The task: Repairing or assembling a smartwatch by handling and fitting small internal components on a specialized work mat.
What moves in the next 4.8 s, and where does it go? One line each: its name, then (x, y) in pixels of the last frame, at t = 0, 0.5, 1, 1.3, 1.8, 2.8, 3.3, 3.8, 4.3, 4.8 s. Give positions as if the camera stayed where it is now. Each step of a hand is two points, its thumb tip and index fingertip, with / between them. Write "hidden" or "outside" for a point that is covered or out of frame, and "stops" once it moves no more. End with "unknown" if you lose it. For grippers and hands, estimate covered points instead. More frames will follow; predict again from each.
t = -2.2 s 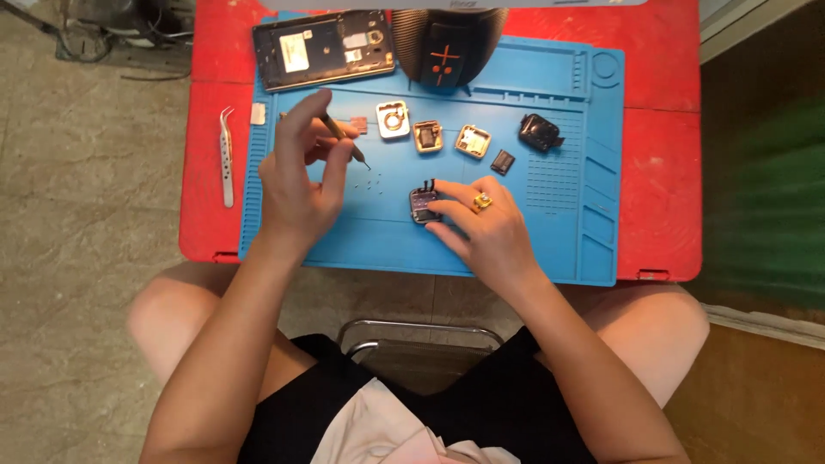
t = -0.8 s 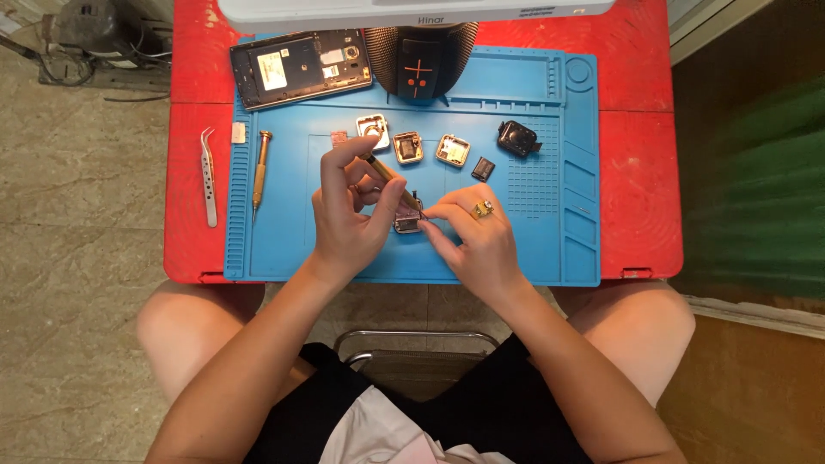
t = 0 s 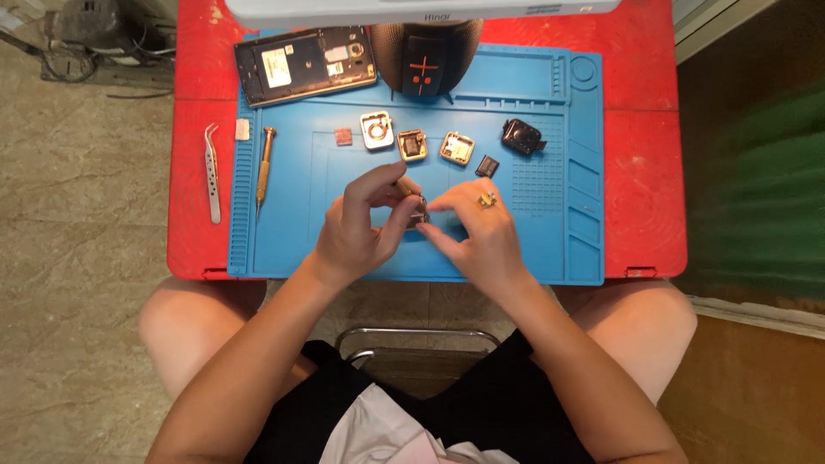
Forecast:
left hand: (416, 198)/(403, 165) (413, 192)/(410, 162) (414, 187)/(413, 159) (419, 192)/(423, 168) (428, 198)/(452, 189) (431, 200)/(454, 192) (433, 201)/(452, 191) (436, 203)/(452, 187) (431, 198)/(451, 184) (429, 198)/(452, 186)

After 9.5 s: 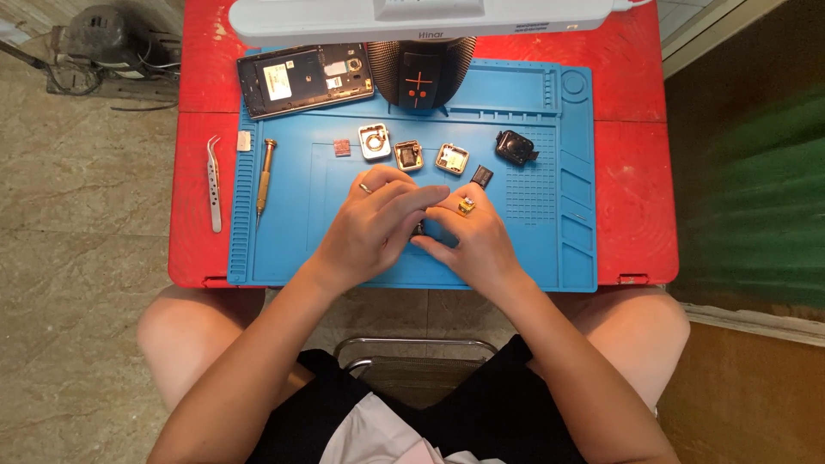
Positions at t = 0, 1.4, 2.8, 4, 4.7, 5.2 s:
gold precision screwdriver: hidden hidden hidden (304, 135) (388, 204) (391, 212)
dark smartwatch body with purple board and black ribbon cables: (418, 226) hidden (408, 194) stops
pale gold smartwatch case: (451, 159) (451, 159) (441, 160) (429, 235) (421, 236) (417, 236)
small purple circuit board: (342, 148) (342, 148) (342, 148) (343, 148) (419, 237) (416, 239)
left hand: (421, 205)/(449, 191) (425, 210)/(444, 195) (393, 215)/(378, 181) (344, 152)/(336, 145) (412, 231)/(405, 232) (403, 234)/(397, 241)
right hand: (419, 235)/(425, 220) (420, 235)/(424, 223) (428, 195)/(437, 175) (436, 244)/(437, 238) (425, 249)/(428, 228) (418, 245)/(424, 231)

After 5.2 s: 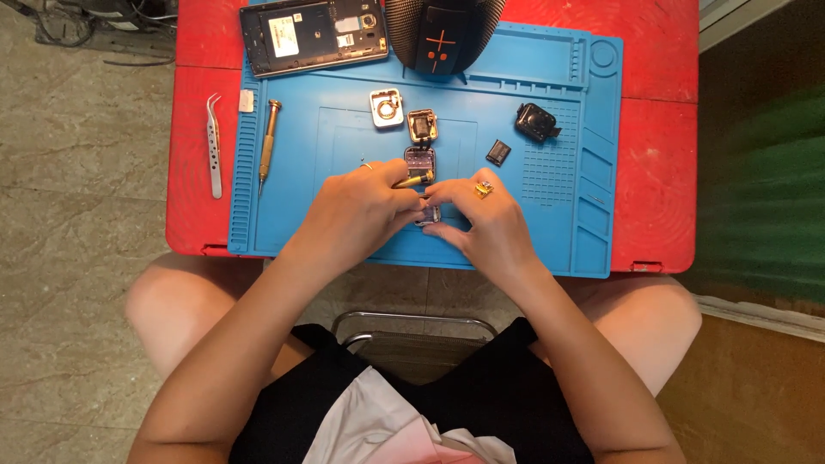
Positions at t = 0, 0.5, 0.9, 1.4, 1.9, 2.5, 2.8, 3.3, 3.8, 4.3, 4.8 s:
gold precision screwdriver: (400, 184) (401, 183) (395, 169) (399, 175) (398, 179) (407, 184) (410, 186) (420, 195) (422, 196) (402, 172) (417, 189)
left hand: (412, 208)/(405, 215) (415, 212)/(403, 209) (421, 202)/(412, 204) (424, 203)/(415, 211) (417, 210)/(408, 216) (416, 214)/(415, 208) (415, 218)/(412, 211) (407, 204)/(401, 222) (404, 209)/(404, 224) (413, 195)/(415, 192) (421, 212)/(422, 211)
right hand: (426, 221)/(434, 206) (429, 223)/(432, 201) (424, 224)/(435, 199) (428, 221)/(437, 199) (428, 224)/(439, 212) (426, 225)/(441, 222) (423, 224)/(441, 206) (425, 224)/(440, 221) (425, 227)/(438, 225) (437, 218)/(455, 217) (437, 230)/(442, 198)

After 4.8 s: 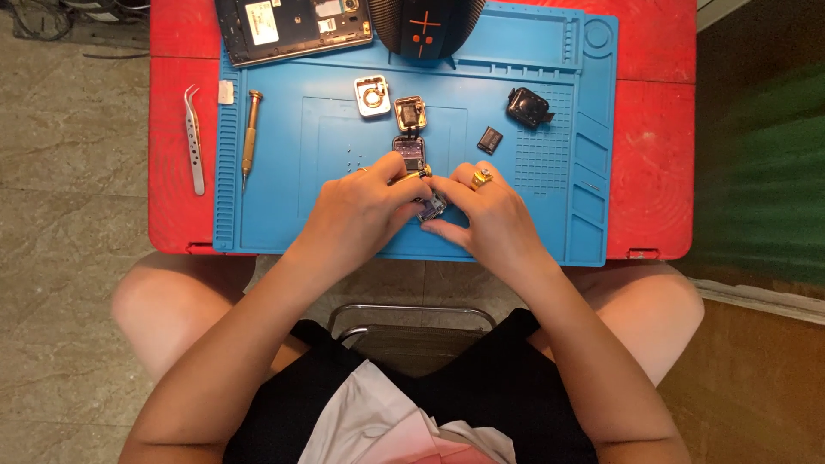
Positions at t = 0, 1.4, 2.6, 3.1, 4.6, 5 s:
gold precision screwdriver: (406, 179) (394, 178) (407, 181) (392, 167) (412, 178) (409, 182)
left hand: (412, 203)/(413, 202) (415, 210)/(414, 200) (410, 199)/(409, 205) (406, 192)/(408, 190) (426, 203)/(429, 211) (427, 197)/(429, 207)
right hand: (429, 222)/(433, 188) (436, 221)/(441, 195) (433, 219)/(439, 194) (435, 214)/(437, 190) (446, 193)/(432, 190) (447, 198)/(434, 188)

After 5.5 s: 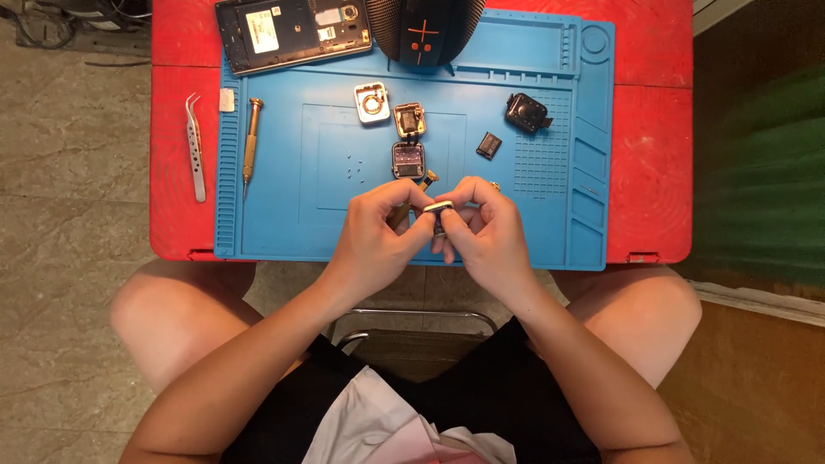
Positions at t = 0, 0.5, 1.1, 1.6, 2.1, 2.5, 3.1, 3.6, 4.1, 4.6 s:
gold precision screwdriver: (407, 205) (408, 208) (407, 209) (408, 206) (382, 165) (325, 141) (299, 134) (285, 115) stops
pale gold smartwatch case: (438, 217) (440, 216) (438, 216) (438, 212) (438, 207) (426, 208) (423, 205) (416, 203) stops
small purple circuit board: hidden hidden hidden hidden (437, 208) (424, 209) (422, 208) stops
left hand: (433, 218)/(435, 224) (433, 215)/(435, 221) (427, 218)/(441, 218) (423, 210)/(437, 211) (391, 181)/(406, 177) (327, 139)/(365, 131) (294, 121)/(305, 107) (281, 108)/(268, 87) (296, 117)/(271, 84) (299, 117)/(274, 83)
right hand: (445, 212)/(438, 209) (449, 213)/(440, 210) (437, 219)/(437, 209) (439, 213)/(440, 205) (451, 207)/(437, 189) (432, 197)/(420, 192) (430, 222)/(429, 206) (423, 213)/(428, 211) (419, 213)/(427, 214) (417, 214)/(418, 209)

